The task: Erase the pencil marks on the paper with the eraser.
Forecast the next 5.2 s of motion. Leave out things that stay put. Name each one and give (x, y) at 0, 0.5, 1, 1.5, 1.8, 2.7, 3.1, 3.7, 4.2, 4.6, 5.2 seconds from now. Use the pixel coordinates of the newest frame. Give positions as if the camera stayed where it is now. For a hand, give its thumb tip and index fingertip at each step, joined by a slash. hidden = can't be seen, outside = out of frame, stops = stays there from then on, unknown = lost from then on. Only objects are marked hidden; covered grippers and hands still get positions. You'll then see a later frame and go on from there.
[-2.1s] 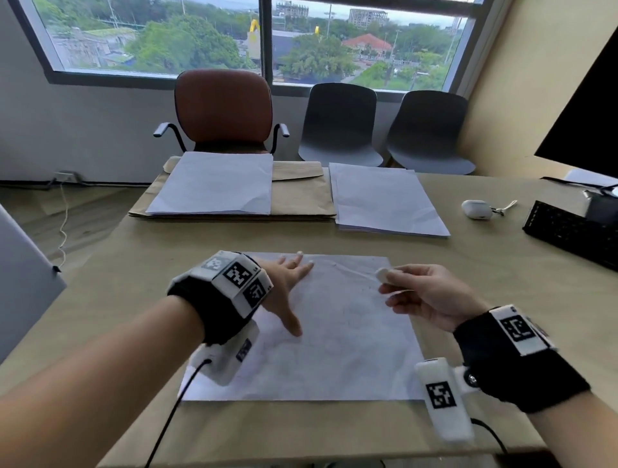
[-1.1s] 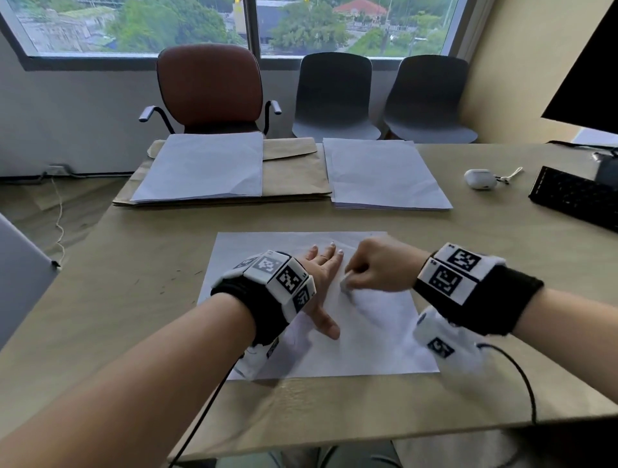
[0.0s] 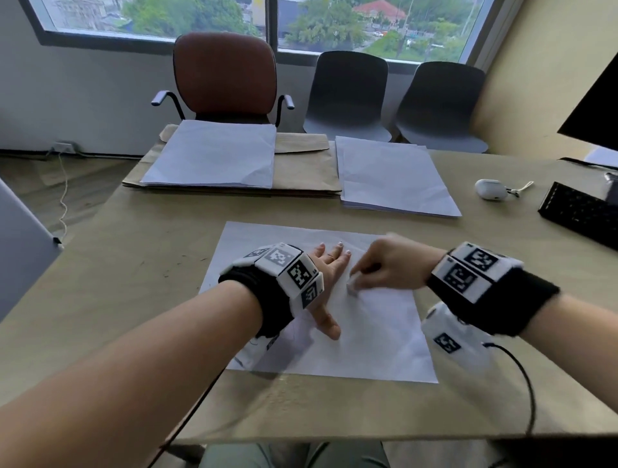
small white eraser: (351, 287) (347, 271) (359, 304) (370, 319) (355, 291) (370, 290) (372, 296) (353, 274) (363, 296) (368, 303) (365, 282)
left hand: (336, 335)/(347, 246) (335, 331)/(346, 244) (335, 333)/(344, 246) (334, 334)/(345, 246) (334, 334)/(344, 245) (347, 326)/(347, 249) (342, 325)/(347, 249) (341, 334)/(354, 250) stops
right hand: (347, 281)/(348, 282) (344, 270)/(354, 277) (352, 300)/(352, 304) (365, 319)/(355, 318) (349, 292)/(348, 293) (370, 296)/(368, 301) (369, 296)/(362, 299) (352, 271)/(351, 276) (356, 297)/(357, 300) (360, 304)/(358, 305) (354, 283)/(355, 281)

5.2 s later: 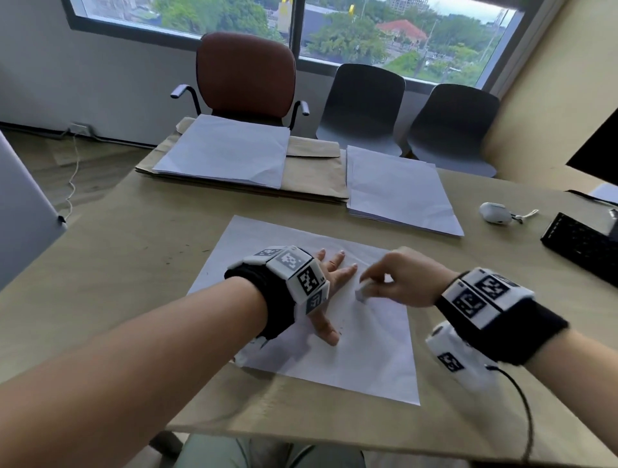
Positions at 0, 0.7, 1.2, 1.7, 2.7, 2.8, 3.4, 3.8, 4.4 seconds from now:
small white eraser: (362, 290) (354, 321) (359, 292) (363, 302) (439, 269) (392, 272) (345, 286) (348, 299) (336, 303)
left hand: (332, 340)/(353, 259) (331, 343)/(353, 259) (332, 344)/(353, 260) (333, 341)/(350, 258) (260, 323)/(297, 244) (260, 323)/(297, 244) (267, 321)/(298, 241) (264, 321)/(295, 240) (266, 320)/(292, 240)
right hand: (352, 290)/(353, 288) (346, 314)/(344, 317) (352, 289)/(358, 294) (356, 302)/(357, 304) (443, 266)/(427, 267) (398, 266)/(383, 270) (341, 286)/(352, 297) (348, 291)/(355, 298) (342, 294)/(352, 302)

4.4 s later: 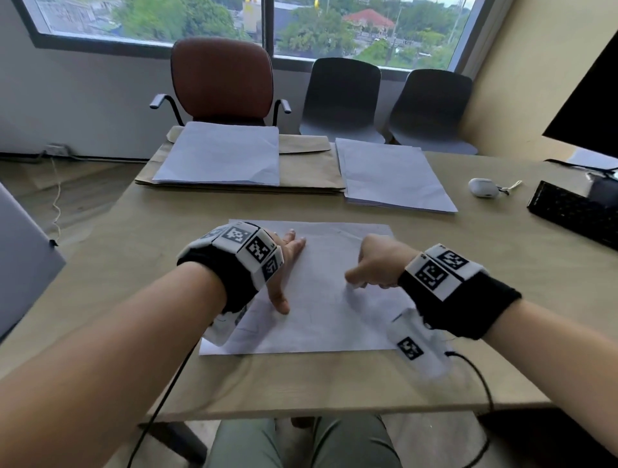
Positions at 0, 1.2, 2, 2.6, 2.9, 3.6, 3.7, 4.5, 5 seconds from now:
small white eraser: (351, 285) (354, 231) (313, 264) (319, 305) (317, 299) (322, 283) (331, 308) (336, 313) (330, 311)
left hand: (285, 310)/(298, 233) (302, 327)/(308, 242) (293, 320)/(309, 239) (291, 322)/(309, 239) (291, 321)/(309, 238) (291, 321)/(310, 239) (291, 321)/(311, 239) (294, 320)/(311, 240) (305, 321)/(313, 240)
right hand: (354, 276)/(366, 282) (348, 227)/(347, 238) (308, 260)/(315, 265) (312, 305)/(306, 306) (310, 300)/(308, 303) (314, 282)/(314, 286) (325, 309)/(320, 313) (331, 316)/(324, 315) (325, 312)/(318, 314)

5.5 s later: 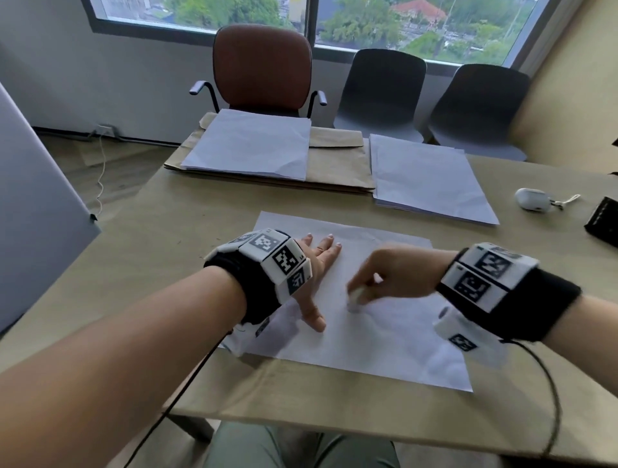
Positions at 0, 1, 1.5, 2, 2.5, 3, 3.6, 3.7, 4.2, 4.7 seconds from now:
small white eraser: (356, 297) (350, 296) (362, 320) (361, 319) (329, 296) (337, 294) (375, 323) (353, 289) (345, 292) (358, 317)
right hand: (348, 298)/(338, 294) (343, 296)/(333, 296) (353, 321)/(343, 323) (352, 316)/(341, 315) (323, 295)/(314, 293) (329, 293)/(321, 292) (366, 324)/(357, 326) (345, 296)/(339, 296) (334, 292)/(330, 292) (350, 316)/(340, 314)

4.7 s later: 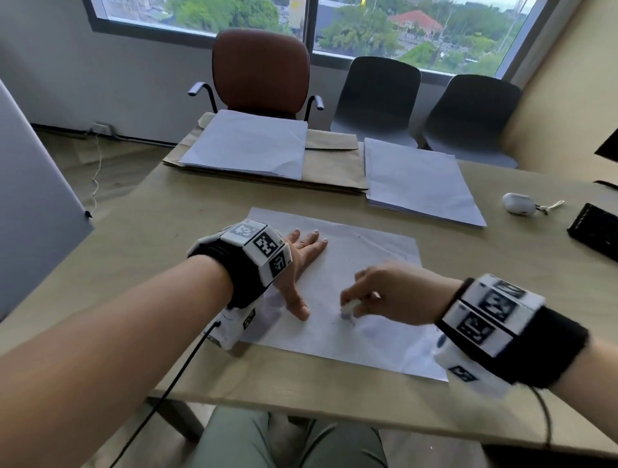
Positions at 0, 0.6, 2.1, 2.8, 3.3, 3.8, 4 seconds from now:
small white eraser: (349, 310) (348, 260) (476, 261) (299, 253) (288, 279) (290, 252) (283, 270)
white paper sheet with pencil marks: (330, 288) (329, 279) (324, 277) (334, 260) stops
left hand: (303, 316)/(323, 238) (273, 306)/(297, 224) (268, 305)/(291, 224) (283, 291)/(310, 221) (280, 298)/(307, 222) (281, 297)/(305, 219) (281, 297)/(302, 219)
right hand: (342, 308)/(332, 307) (353, 249)/(349, 259) (481, 254)/(471, 256) (295, 249)/(295, 253) (283, 278)/(290, 286) (285, 251)/(291, 257) (279, 268)/(284, 276)

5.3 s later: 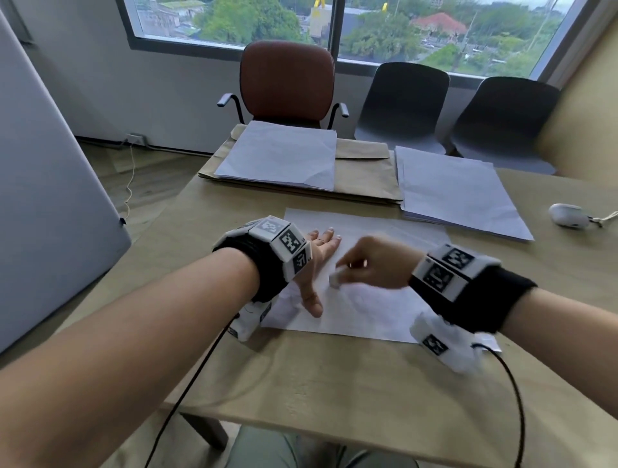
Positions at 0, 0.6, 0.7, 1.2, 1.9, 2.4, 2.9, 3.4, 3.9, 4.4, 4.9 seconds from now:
small white eraser: (337, 278) (333, 297) (340, 298) (343, 265) (334, 295) (342, 281) (335, 282) (330, 299) (367, 316) (380, 317) (354, 312)
left hand: (317, 313)/(336, 231) (317, 313)/(336, 232) (317, 313)/(336, 232) (317, 313)/(336, 232) (322, 317)/(339, 236) (320, 320)/(337, 234) (318, 320)/(336, 235) (318, 318)/(339, 236) (317, 320)/(337, 236) (314, 319)/(337, 235) (337, 329)/(356, 244)
right hand: (326, 276)/(331, 278) (327, 293)/(330, 301) (330, 297)/(335, 302) (332, 267)/(335, 266) (331, 293)/(324, 294) (343, 281)/(330, 281) (335, 283)/(324, 282) (336, 301)/(327, 301) (367, 319)/(355, 320) (371, 312)/(362, 313) (350, 304)/(346, 312)

